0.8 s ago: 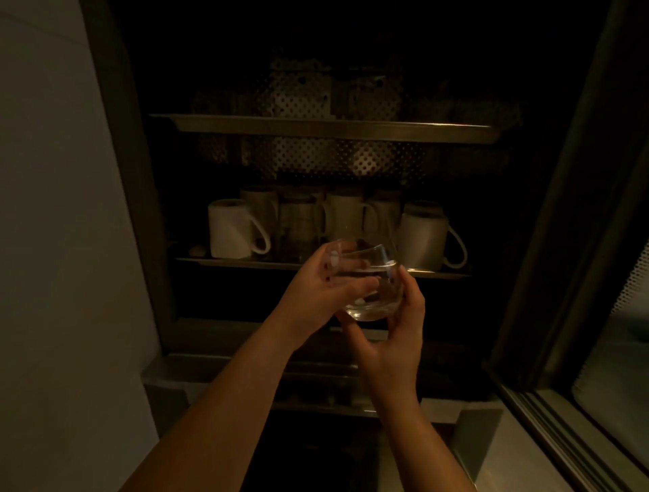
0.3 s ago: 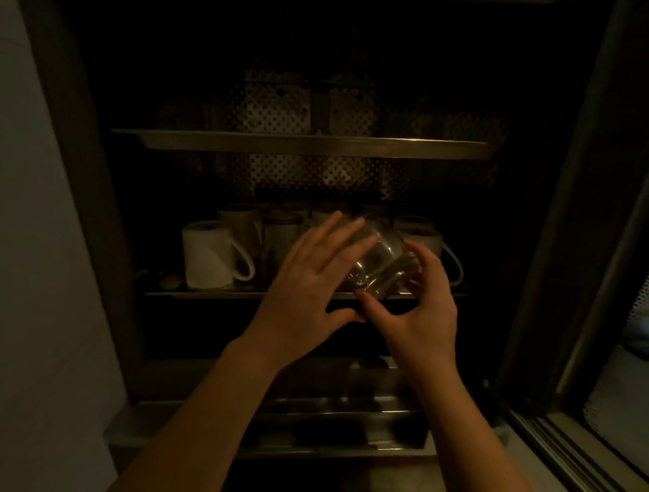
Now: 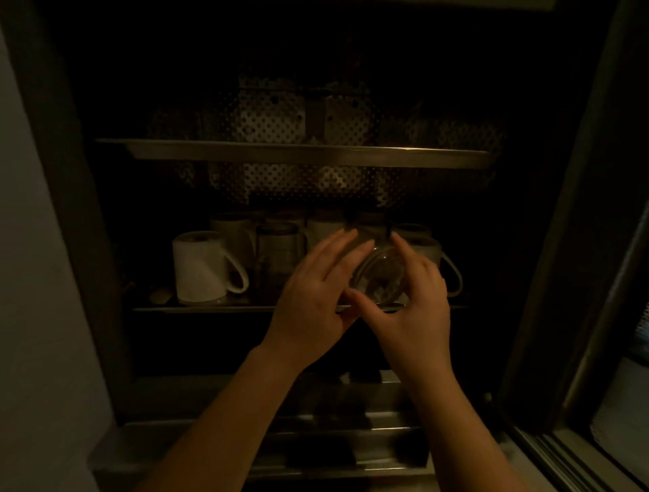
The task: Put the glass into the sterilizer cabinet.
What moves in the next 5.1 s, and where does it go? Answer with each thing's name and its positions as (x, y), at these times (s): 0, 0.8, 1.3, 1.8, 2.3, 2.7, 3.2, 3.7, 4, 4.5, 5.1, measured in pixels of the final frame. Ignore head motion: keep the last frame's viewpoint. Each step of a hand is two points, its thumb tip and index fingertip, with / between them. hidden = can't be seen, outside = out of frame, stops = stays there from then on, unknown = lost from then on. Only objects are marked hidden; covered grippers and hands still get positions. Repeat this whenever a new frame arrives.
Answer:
clear drinking glass: (377, 272) (355, 262) (351, 266) stops
left hand: (365, 290)/(364, 238) (360, 285)/(342, 235) (357, 275)/(339, 243) (357, 265)/(338, 248) (360, 310)/(346, 260) (359, 301)/(341, 249) (357, 300)/(337, 249) (320, 328)/(286, 285) (283, 409)/(244, 352) outside outside
right hand: (347, 291)/(391, 232) (371, 281)/(378, 249) (367, 274)/(370, 247) (367, 270)/(371, 245) (371, 292)/(366, 258) (364, 296)/(358, 258) (363, 297)/(361, 259) (335, 324)/(333, 292) (306, 385)/(303, 342) outside/(305, 487) outside

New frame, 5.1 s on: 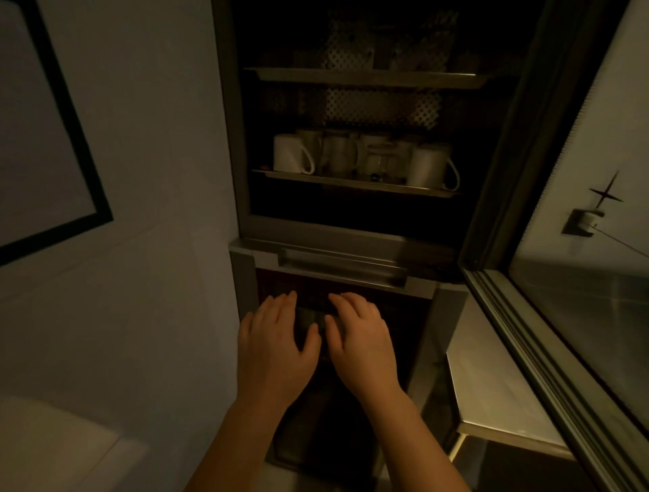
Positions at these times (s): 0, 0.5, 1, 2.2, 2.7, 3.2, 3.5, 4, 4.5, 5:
glass-panelled sterilizer cabinet door with red trim: (586, 228) (586, 228) (586, 228) (586, 228) (586, 228) (416, 157) (369, 174) (276, 185) (285, 167) (291, 175)
left hand: (313, 323)/(293, 296) (352, 362)/(321, 330) (338, 438)/(288, 410) unknown
right hand: (327, 314)/(331, 288) (359, 374)/(357, 341) (377, 470)/(355, 428) unknown

